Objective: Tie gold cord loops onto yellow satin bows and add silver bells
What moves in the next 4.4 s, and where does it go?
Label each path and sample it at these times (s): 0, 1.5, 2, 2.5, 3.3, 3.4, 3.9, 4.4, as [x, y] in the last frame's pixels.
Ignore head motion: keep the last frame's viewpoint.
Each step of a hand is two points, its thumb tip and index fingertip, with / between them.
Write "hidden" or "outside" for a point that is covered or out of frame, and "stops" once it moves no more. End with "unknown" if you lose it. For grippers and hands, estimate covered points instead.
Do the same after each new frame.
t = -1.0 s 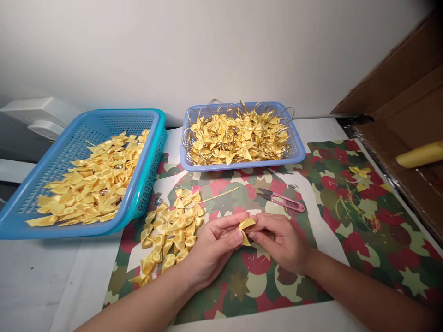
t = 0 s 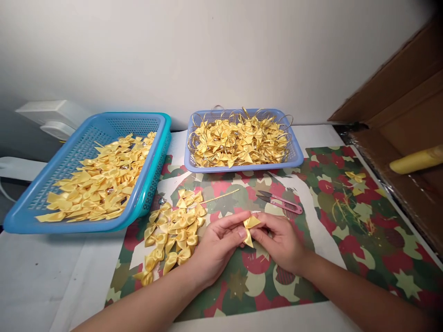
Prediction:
yellow satin bow: [249, 228] [250, 243] [244, 233] stops
small silver bell: hidden hidden hidden hidden hidden hidden [179, 201] [238, 233]
needle with yellow thread: hidden [322, 252] [302, 245] [286, 238] [277, 251] [277, 248] [272, 242] hidden
left hand: [250, 231]/[249, 214] [244, 245]/[263, 229] [170, 204]/[186, 195] [151, 197]/[161, 199] [173, 199]/[179, 199] [177, 200]/[182, 202] [172, 200]/[181, 201] [238, 239]/[240, 235]
right hand: [249, 228]/[251, 239] [408, 240]/[383, 260] unknown

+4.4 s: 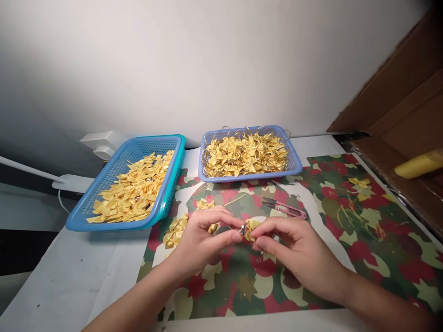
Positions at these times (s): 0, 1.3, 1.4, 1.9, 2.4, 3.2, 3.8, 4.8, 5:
yellow satin bow: [251, 230] [251, 230] [251, 230] [254, 230] [254, 229] [248, 220] [250, 226] [251, 229] [250, 231]
small silver bell: [243, 229] hidden hidden [258, 234] [256, 232] [254, 229] [254, 230] hidden hidden
left hand: [243, 233]/[246, 231] [247, 238]/[254, 239] [244, 234]/[252, 231] [247, 233]/[247, 235] [248, 231]/[248, 235] [248, 224]/[242, 229] [251, 231]/[245, 233] [249, 234]/[246, 242] [250, 235]/[247, 244]
right hand: [254, 237]/[249, 243] [256, 240]/[252, 249] [260, 236]/[256, 246] [265, 222]/[260, 225] [257, 220]/[253, 227] [262, 220]/[269, 237] [258, 230]/[271, 247] [257, 230]/[266, 247] [256, 231]/[265, 247]

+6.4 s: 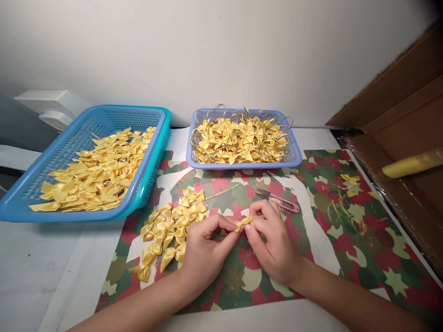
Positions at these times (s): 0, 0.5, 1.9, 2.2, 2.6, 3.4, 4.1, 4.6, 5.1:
yellow satin bow: [244, 222] [244, 223] [245, 228] [246, 231] [243, 224] [241, 231] [242, 233] [251, 259] [248, 265]
needle with yellow thread: hidden [248, 228] [239, 214] [244, 219] [287, 220] [259, 224] [284, 207] [263, 225] [249, 218]
left hand: [238, 228]/[238, 234] [240, 230]/[239, 235] [240, 233]/[241, 241] [243, 236]/[246, 248] [237, 226]/[239, 236] [247, 225]/[249, 231] [235, 239]/[241, 238] [243, 275]/[249, 274] [245, 281]/[252, 268]
right hand: [251, 223]/[256, 240] [255, 228]/[262, 244] [246, 223]/[243, 228] [250, 214]/[250, 227] [341, 173]/[345, 194] [244, 231]/[242, 230] [314, 164]/[313, 172] [276, 173]/[276, 179] [246, 160]/[245, 167]

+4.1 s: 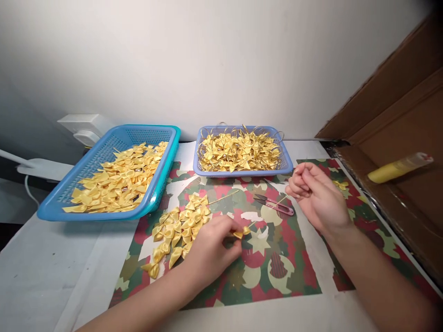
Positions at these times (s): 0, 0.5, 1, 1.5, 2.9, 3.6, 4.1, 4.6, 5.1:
yellow satin bow: [242, 232] [251, 258] [248, 262] [258, 278] [244, 268] stops
gold cord piece: [224, 196] [224, 196] [224, 196] [224, 196] [239, 191] [234, 196] [235, 197] [236, 204] [235, 222]
needle with yellow thread: [276, 205] [259, 222] [247, 216] [245, 218] [245, 226] [244, 236] stops
left hand: [236, 238]/[241, 236] [244, 272]/[249, 272] [246, 277]/[251, 266] [251, 266]/[249, 267] [231, 205]/[224, 213] [228, 195]/[232, 191] [233, 205]/[233, 201] [234, 207]/[234, 204] [233, 212]/[235, 212]
right hand: [298, 170]/[298, 175] [269, 178]/[269, 183] [244, 168]/[243, 173] [239, 182]/[236, 186] [250, 187]/[247, 192] [237, 201]/[238, 200] [241, 198]/[243, 202] [238, 202]/[245, 204] [237, 208]/[234, 216]

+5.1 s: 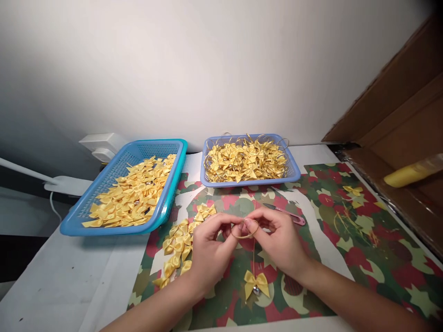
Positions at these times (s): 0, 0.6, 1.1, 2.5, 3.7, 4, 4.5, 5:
yellow satin bow: [256, 282] [256, 282] [257, 281] [257, 248] stops
gold cord piece: [244, 234] [249, 236] [264, 257] [268, 273] stops
small silver bell: [256, 291] [256, 291] [257, 291] [260, 260] [261, 259] [261, 259] [259, 261] hidden
left hand: [242, 224]/[244, 224] [243, 226]/[247, 224] [249, 287]/[250, 275] [256, 255]/[251, 254] [258, 264]/[262, 262] [260, 262]/[253, 247] [257, 257]/[257, 257] [262, 260]/[258, 254]
right hand: [246, 220]/[243, 228] [247, 219]/[242, 228] [259, 242]/[260, 252] [263, 250]/[261, 258] [260, 256]/[256, 263] [262, 253]/[260, 258] [264, 252]/[258, 255] [262, 251]/[257, 254]

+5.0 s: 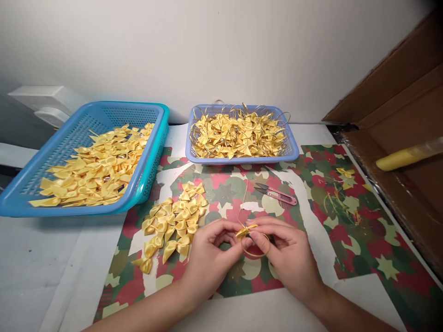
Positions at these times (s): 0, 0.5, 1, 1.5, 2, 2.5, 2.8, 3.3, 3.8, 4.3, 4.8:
yellow satin bow: [246, 231] [242, 228] [243, 242] [236, 223] [227, 172] [194, 125] [218, 150] [226, 158] [213, 161] stops
gold cord piece: [256, 251] [247, 246] [253, 237] [236, 228] [224, 209] [205, 181] [188, 155] hidden hidden hidden hidden
small silver bell: hidden hidden hidden hidden hidden [206, 135] [215, 163] [227, 168] [218, 160] stops
needle with yellow thread: [244, 198] [244, 198] [244, 198] [264, 232] [259, 161] [243, 177] [243, 164] [243, 164] [230, 161] [233, 161] [235, 164]
left hand: [251, 240]/[247, 234] [247, 234]/[241, 235] [239, 245]/[244, 250] [229, 224]/[232, 229] [219, 181]/[221, 183] [205, 125]/[192, 134] [216, 152]/[199, 155] [230, 166]/[218, 166] [218, 151]/[211, 155] [218, 155]/[210, 158] [218, 155]/[215, 157]
right hand: [252, 232]/[246, 234] [248, 247]/[252, 253] [252, 234]/[249, 244] [299, 222]/[292, 236] unknown

